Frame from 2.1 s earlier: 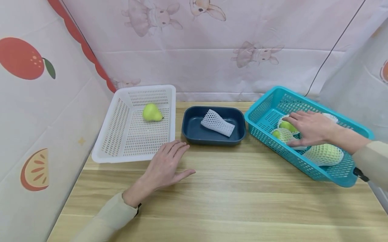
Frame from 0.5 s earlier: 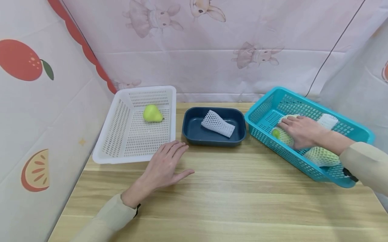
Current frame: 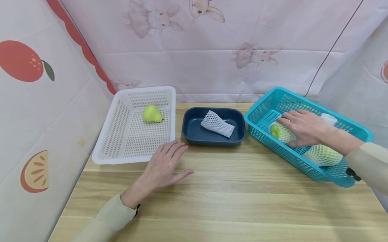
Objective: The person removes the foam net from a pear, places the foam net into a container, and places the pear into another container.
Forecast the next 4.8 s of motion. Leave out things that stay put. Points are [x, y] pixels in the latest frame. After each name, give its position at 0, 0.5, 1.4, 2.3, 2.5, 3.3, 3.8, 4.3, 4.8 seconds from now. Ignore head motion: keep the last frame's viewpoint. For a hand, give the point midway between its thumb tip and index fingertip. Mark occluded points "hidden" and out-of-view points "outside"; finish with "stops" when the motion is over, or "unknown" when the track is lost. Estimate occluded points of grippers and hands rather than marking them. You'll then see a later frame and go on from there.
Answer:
green pear: [282, 132] [284, 127] [274, 131] [250, 151] [245, 156] [229, 173] stops
white foam net: [286, 133] [288, 128] [278, 132] [253, 153] [250, 157] [232, 175] stops
right hand: [279, 132] [282, 128] [272, 132] [248, 152] [244, 157] [226, 172] stops

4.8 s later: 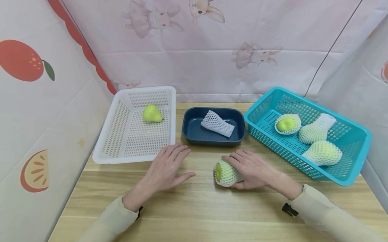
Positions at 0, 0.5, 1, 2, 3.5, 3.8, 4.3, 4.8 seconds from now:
green pear: [226, 173] [224, 169] [220, 165] [216, 165] [213, 165] [212, 165] stops
white foam net: [230, 174] [228, 170] [224, 166] [219, 165] [217, 165] [217, 165] [218, 166] [221, 165]
left hand: [190, 162] [195, 162] [202, 162] [206, 163] [205, 166] stops
right hand: [224, 171] [223, 168] [218, 164] [214, 163] [211, 164] [212, 164] [215, 164] [218, 164]

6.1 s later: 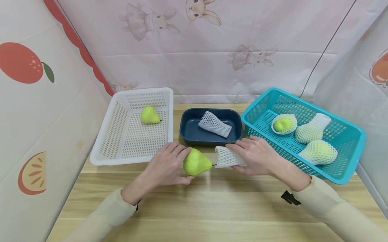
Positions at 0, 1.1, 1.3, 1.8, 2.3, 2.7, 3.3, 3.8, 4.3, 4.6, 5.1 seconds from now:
green pear: [196, 163] [191, 165] [191, 165] [191, 165] [190, 164] [191, 164] [190, 163] [186, 159] [183, 157] [180, 152] [172, 142]
white foam net: [229, 157] [216, 136] [213, 132] [208, 130] [205, 132] [204, 132] [208, 133] stops
left hand: [189, 163] [183, 165] [184, 165] [183, 165] [183, 165] [184, 164] [182, 163] [179, 160] [176, 157] [173, 152] [165, 142]
right hand: [227, 157] [216, 135] [212, 131] [206, 130] [205, 130] [206, 129] [211, 132] [216, 140] [224, 147] [230, 150] [234, 153]

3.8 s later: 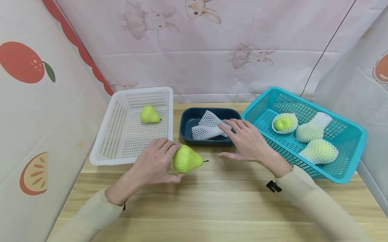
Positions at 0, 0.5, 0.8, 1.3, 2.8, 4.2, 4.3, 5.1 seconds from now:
green pear: [186, 159] [184, 157] [180, 151] [172, 141] [146, 119] [149, 126] stops
left hand: [179, 160] [176, 157] [172, 152] [165, 142] [139, 121] [142, 128] [142, 128] [149, 123]
right hand: [216, 140] [224, 147] [230, 150] [235, 153] stops

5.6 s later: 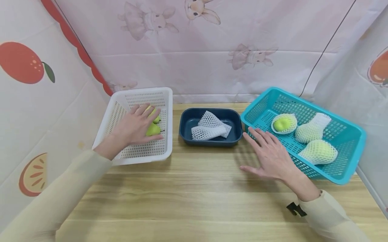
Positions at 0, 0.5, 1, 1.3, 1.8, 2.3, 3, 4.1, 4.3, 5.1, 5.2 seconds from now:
left hand: [159, 124] [167, 135] [177, 146] [182, 149] [186, 153] [185, 156] [186, 157] unknown
right hand: [239, 150] [239, 150] [241, 149] [240, 150] [245, 152] [256, 153] [274, 135] [283, 117] [283, 119] [284, 123] [284, 123]

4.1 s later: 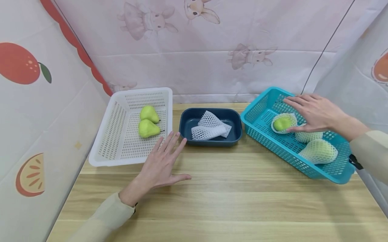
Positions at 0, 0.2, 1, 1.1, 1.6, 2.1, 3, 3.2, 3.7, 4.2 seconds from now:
green pear in white foam net: [284, 123] [284, 123] [284, 124] [284, 124] [281, 124] [280, 125] [285, 119] [289, 118] [286, 121] [272, 129]
right hand: [283, 117] [283, 118] [285, 123] [284, 123] [279, 123] [280, 124] [285, 119] [288, 119] [282, 121] [271, 127]

